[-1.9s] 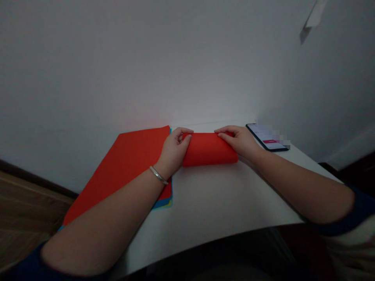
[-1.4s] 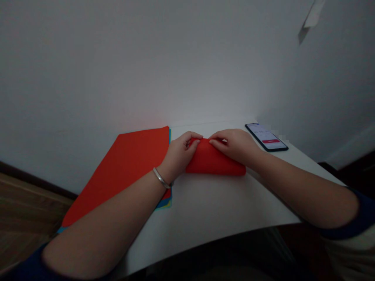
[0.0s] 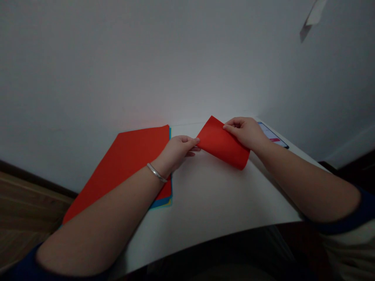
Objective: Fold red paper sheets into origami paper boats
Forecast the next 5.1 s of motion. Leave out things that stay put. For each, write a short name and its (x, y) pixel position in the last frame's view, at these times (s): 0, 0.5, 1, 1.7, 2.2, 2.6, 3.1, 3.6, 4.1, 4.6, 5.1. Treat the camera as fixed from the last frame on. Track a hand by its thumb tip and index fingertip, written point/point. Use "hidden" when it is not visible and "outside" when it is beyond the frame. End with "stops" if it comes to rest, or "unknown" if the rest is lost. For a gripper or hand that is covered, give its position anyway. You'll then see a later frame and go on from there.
red paper sheet: (223, 144) (218, 161) (210, 153) (208, 151) (209, 152) (210, 151) (209, 151) stops
left hand: (201, 139)/(197, 146) (202, 138)/(203, 140) (191, 137)/(191, 142) (186, 142)/(188, 143) (188, 142)/(189, 144) (194, 146)/(193, 149) (203, 154)/(190, 151) (203, 153)/(191, 150) (206, 153)/(196, 149) (208, 158)/(195, 150) (207, 161)/(194, 146)
right hand: (223, 127)/(222, 130) (212, 142)/(212, 146) (218, 140)/(216, 143) (219, 139)/(215, 139) (220, 139)/(216, 140) (221, 139)/(217, 140) (217, 151)/(217, 139) (215, 152)/(208, 151) (207, 156)/(204, 150) (207, 160)/(204, 150) (213, 162)/(207, 148)

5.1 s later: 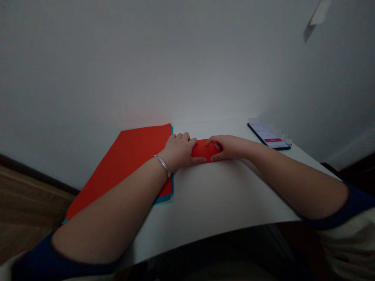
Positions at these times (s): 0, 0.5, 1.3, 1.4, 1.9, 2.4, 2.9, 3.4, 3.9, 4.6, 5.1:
red paper sheet: (206, 151) (208, 152) (209, 154) (209, 154) (208, 151) (208, 150) (209, 152) (210, 153) (207, 146) (208, 139) (210, 150)
left hand: (206, 160)/(194, 144) (198, 163)/(194, 144) (190, 167)/(196, 149) (189, 167)/(196, 150) (203, 157)/(195, 150) (209, 160)/(195, 148) (197, 164)/(193, 147) (190, 166)/(195, 150) (197, 154)/(191, 132) unknown
right hand: (212, 160)/(206, 147) (218, 161)/(211, 145) (230, 162)/(219, 144) (231, 162)/(220, 145) (215, 155)/(214, 147) (208, 160)/(207, 147) (218, 161)/(215, 145) (228, 161)/(222, 144) (220, 153)/(218, 139) (219, 143)/(222, 130) (226, 146)/(221, 145)

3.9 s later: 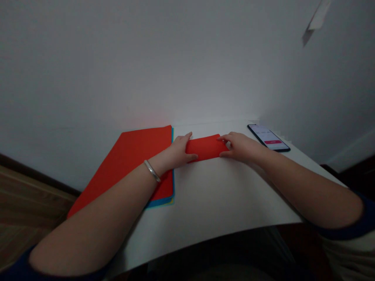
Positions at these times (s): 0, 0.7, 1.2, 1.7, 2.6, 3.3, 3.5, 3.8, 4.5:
red paper sheet: (207, 148) (208, 140) (209, 152) (209, 142) (207, 143) (204, 140) (208, 141) stops
right hand: (220, 155)/(218, 140) (219, 145)/(222, 131) (226, 147)/(221, 146) (224, 145)/(222, 142) (215, 144)/(212, 140) (213, 147)/(212, 150) (217, 145)/(217, 146) (224, 143)/(225, 143) (222, 142)/(219, 141)

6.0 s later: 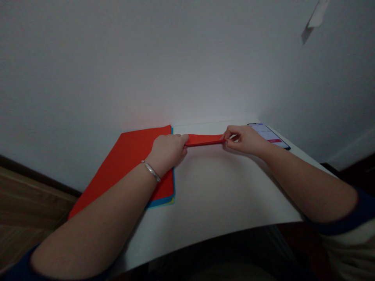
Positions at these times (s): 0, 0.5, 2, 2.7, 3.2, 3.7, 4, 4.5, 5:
red paper sheet: (206, 140) (205, 140) (199, 132) (204, 138) (202, 142) (199, 144) (201, 145) (202, 145) (205, 145)
left hand: (184, 146)/(183, 145) (183, 145)/(180, 144) (186, 127)/(187, 143) (191, 127)/(199, 130) (188, 138)/(194, 121) (183, 139)/(169, 116) (187, 142)/(191, 130) (192, 148)/(192, 140) (201, 158)/(200, 143)
right hand: (228, 143)/(227, 143) (230, 141)/(226, 141) (222, 146)/(216, 145) (219, 139)/(214, 115) (214, 156)/(204, 140) (218, 178)/(201, 148) (219, 178)/(202, 152) (220, 166)/(203, 149) (222, 158)/(212, 160)

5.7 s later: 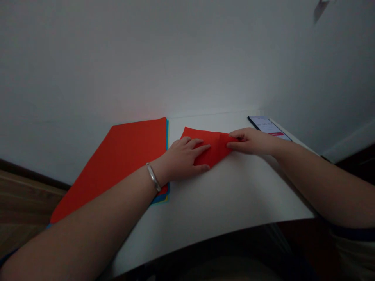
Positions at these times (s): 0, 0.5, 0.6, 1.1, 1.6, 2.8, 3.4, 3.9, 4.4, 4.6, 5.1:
red paper sheet: (212, 146) (210, 145) (209, 145) (207, 143) (208, 143) (211, 140) (212, 140) (213, 140) (210, 136) (210, 136) (210, 141)
left hand: (210, 166)/(209, 146) (209, 162)/(207, 147) (209, 160)/(208, 147) (206, 155)/(205, 145) (205, 155)/(205, 146) (210, 157)/(211, 143) (207, 152)/(212, 142) (206, 152)/(212, 143) (205, 150)/(210, 144) (205, 155)/(211, 143) (204, 159)/(211, 141)
right hand: (227, 146)/(230, 151) (222, 145)/(230, 147) (222, 145)/(230, 147) (220, 144)/(227, 149) (221, 145)/(232, 149) (221, 141)/(226, 142) (220, 140)/(224, 141) (221, 139)/(222, 138) (213, 156)/(207, 161) (215, 157)/(209, 163) (214, 150)/(213, 144)

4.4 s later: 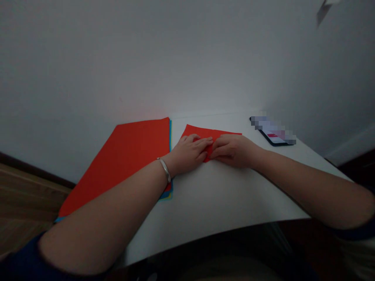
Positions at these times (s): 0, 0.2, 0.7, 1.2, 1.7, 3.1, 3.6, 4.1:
left hand: (207, 151)/(211, 145) (206, 156)/(212, 144) (205, 160)/(212, 142) (212, 157)/(212, 143) (213, 156)/(213, 144) (210, 159)/(211, 142) stops
right hand: (214, 157)/(208, 162) (216, 158)/(210, 163) (215, 151)/(214, 145) (216, 150)/(215, 142) (216, 155)/(214, 158) (237, 148)/(240, 153) (242, 144)/(245, 146) (247, 139)/(247, 143)

